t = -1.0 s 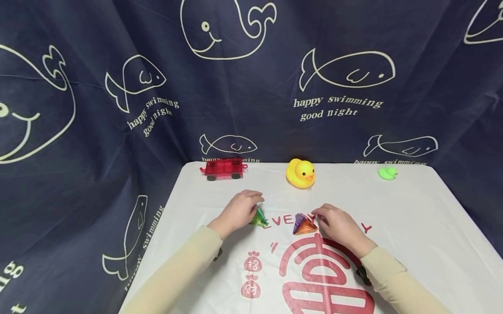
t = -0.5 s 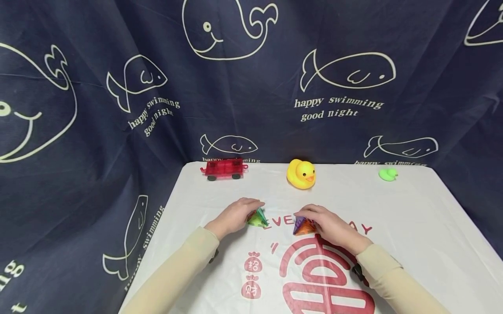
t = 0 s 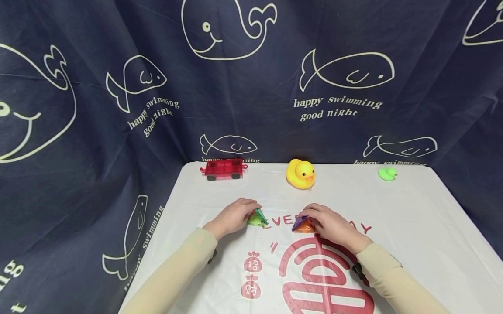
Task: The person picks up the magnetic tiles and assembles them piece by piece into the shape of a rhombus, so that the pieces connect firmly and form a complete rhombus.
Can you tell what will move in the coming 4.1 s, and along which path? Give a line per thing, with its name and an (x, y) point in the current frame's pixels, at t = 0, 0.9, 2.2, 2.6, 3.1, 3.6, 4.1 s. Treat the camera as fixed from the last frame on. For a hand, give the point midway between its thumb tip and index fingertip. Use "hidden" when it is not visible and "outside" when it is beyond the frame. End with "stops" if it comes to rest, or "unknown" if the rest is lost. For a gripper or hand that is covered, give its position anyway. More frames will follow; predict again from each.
green and red magnetic tile pyramid: (258, 218) (254, 219) (264, 222) (272, 224) (277, 224) stops
purple and orange magnetic tile pyramid: (303, 224) (313, 224) (303, 224) (297, 225) (293, 224) stops
left hand: (259, 212) (254, 217) (265, 221) (273, 223) (279, 224) stops
right hand: (310, 223) (321, 225) (307, 226) (302, 226) (298, 226) (298, 225) (292, 224)

